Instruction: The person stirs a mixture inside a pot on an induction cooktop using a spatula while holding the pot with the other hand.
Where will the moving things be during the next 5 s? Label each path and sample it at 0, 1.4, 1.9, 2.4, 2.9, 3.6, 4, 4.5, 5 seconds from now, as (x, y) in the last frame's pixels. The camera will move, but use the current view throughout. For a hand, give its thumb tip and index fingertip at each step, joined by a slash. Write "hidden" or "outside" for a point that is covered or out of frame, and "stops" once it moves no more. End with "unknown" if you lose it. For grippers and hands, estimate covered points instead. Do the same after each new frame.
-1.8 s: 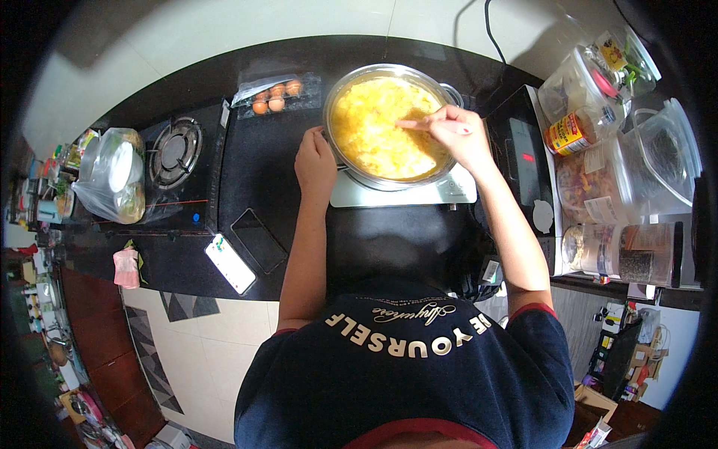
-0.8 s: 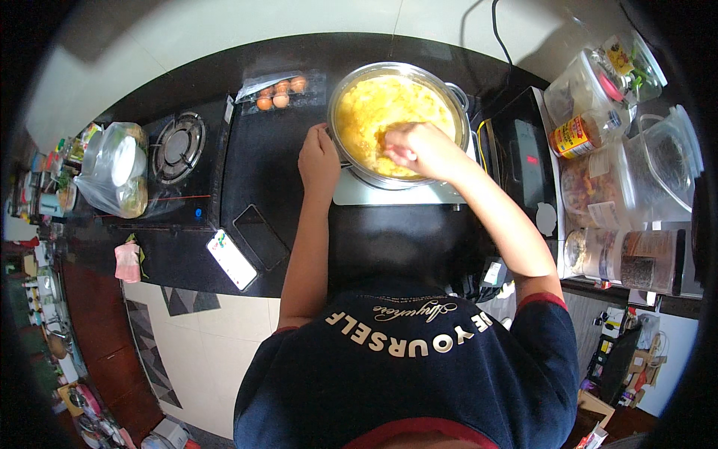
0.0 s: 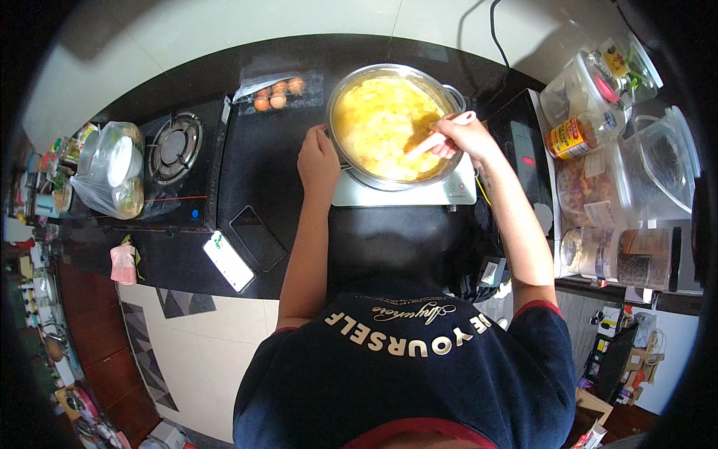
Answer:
pink silicone spatula: (431, 143) (436, 104) (427, 128) (446, 90) (456, 132) (430, 125) (430, 116) (447, 144) (387, 166)
right hand: (433, 124)/(431, 137) (461, 104)/(457, 104) (430, 125)/(433, 125) (463, 90)/(461, 88) (460, 115)/(461, 127) (445, 115)/(433, 122) (447, 118)/(444, 119) (471, 141)/(468, 143) (388, 169)/(399, 169)

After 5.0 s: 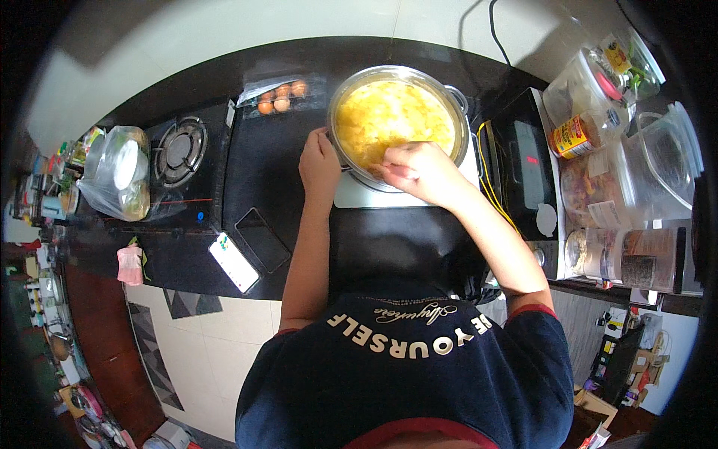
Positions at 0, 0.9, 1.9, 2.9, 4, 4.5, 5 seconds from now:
pink silicone spatula: (387, 168) (439, 145) (423, 136) (456, 119) (431, 103) (440, 148) (394, 167)
right hand: (388, 171)/(399, 171) (442, 131)/(443, 141) (427, 136)/(430, 136) (460, 107)/(463, 113) (456, 100)/(449, 107) (459, 152)/(455, 146) (378, 175)/(400, 176)

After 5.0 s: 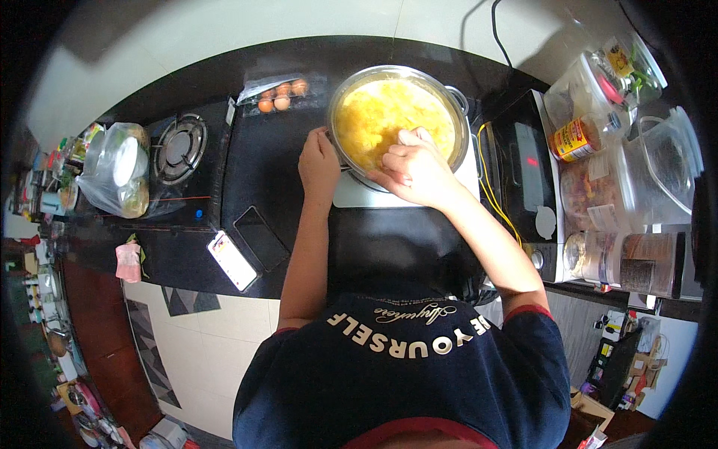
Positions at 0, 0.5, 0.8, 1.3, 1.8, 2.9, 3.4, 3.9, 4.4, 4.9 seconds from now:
pink silicone spatula: (395, 167) (449, 122) (432, 148) (427, 134) (425, 132) (441, 81) (410, 92) (426, 153) (389, 186) (433, 101)
left hand: (321, 133)/(326, 131) (322, 133)/(326, 132) (321, 133)/(325, 131) (322, 132)/(318, 126) (331, 129)/(325, 118) stops
right hand: (379, 175)/(401, 177) (452, 103)/(453, 119) (439, 121)/(435, 138) (444, 114)/(448, 126) (473, 106)/(450, 114) (478, 48)/(469, 61) (446, 43)/(432, 61) (472, 93)/(454, 131) (385, 186)/(406, 197) (452, 66)/(453, 93)

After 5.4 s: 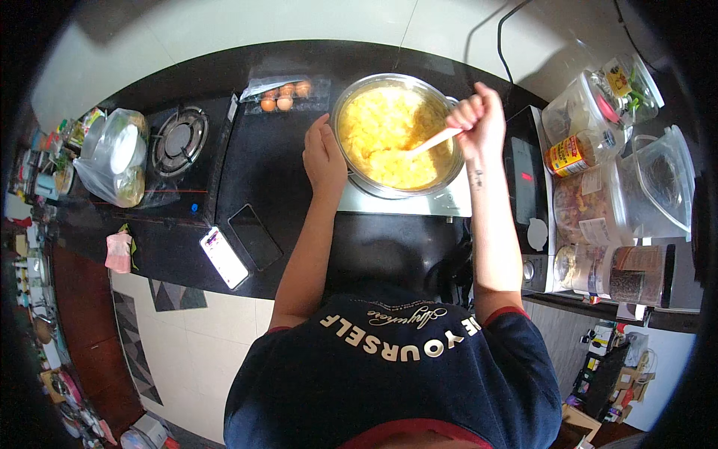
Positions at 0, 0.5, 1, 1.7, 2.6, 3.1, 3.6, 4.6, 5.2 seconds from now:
pink silicone spatula: (430, 144) (423, 92) (447, 144) (432, 115) (419, 147) (424, 98) (401, 134) (422, 104) (435, 154)
right hand: (481, 85)/(484, 116) (441, 44)/(444, 75) (462, 87)/(473, 111) (502, 98)/(490, 115) (464, 108)/(458, 129) (482, 61)/(467, 91) (422, 72)/(426, 107) (435, 73)/(433, 109) (465, 98)/(464, 127)

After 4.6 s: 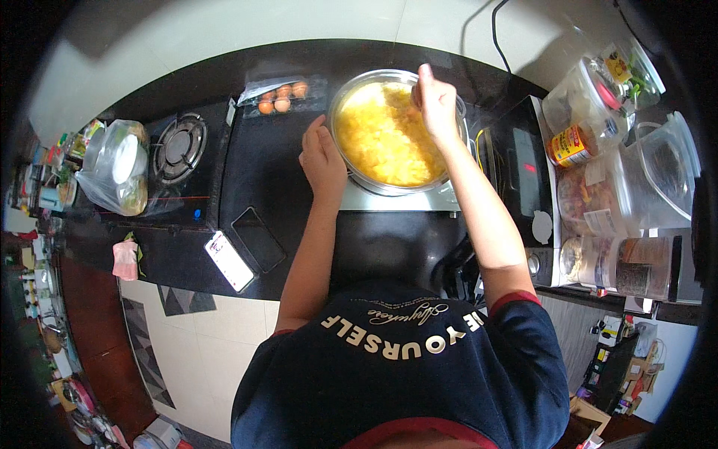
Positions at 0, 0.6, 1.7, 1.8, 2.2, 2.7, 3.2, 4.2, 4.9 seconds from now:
pink silicone spatula: (417, 99) (433, 149) (418, 146) (419, 146) (407, 146) (413, 99) (433, 117) (420, 101) (424, 147)
right hand: (428, 66)/(429, 104) (461, 91)/(462, 121) (441, 88)/(445, 124) (441, 89)/(446, 126) (447, 94)/(444, 124) (483, 64)/(462, 89) (442, 63)/(446, 96) (494, 77)/(477, 97) (450, 93)/(452, 124)

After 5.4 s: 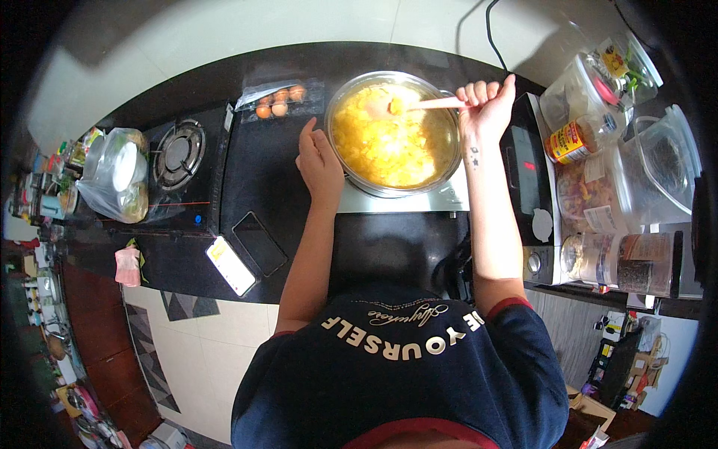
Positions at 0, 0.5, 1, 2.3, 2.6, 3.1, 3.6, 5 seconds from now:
pink silicone spatula: (430, 104) (424, 106) (442, 146) (408, 128) (414, 152) (407, 123) (414, 108) (428, 111)
right hand: (513, 79)/(492, 101) (438, 61)/(439, 97) (460, 84)/(463, 118) (432, 79)/(433, 111) (439, 94)/(443, 127) (484, 96)/(467, 112) (441, 67)/(438, 96) (433, 63)/(439, 96)

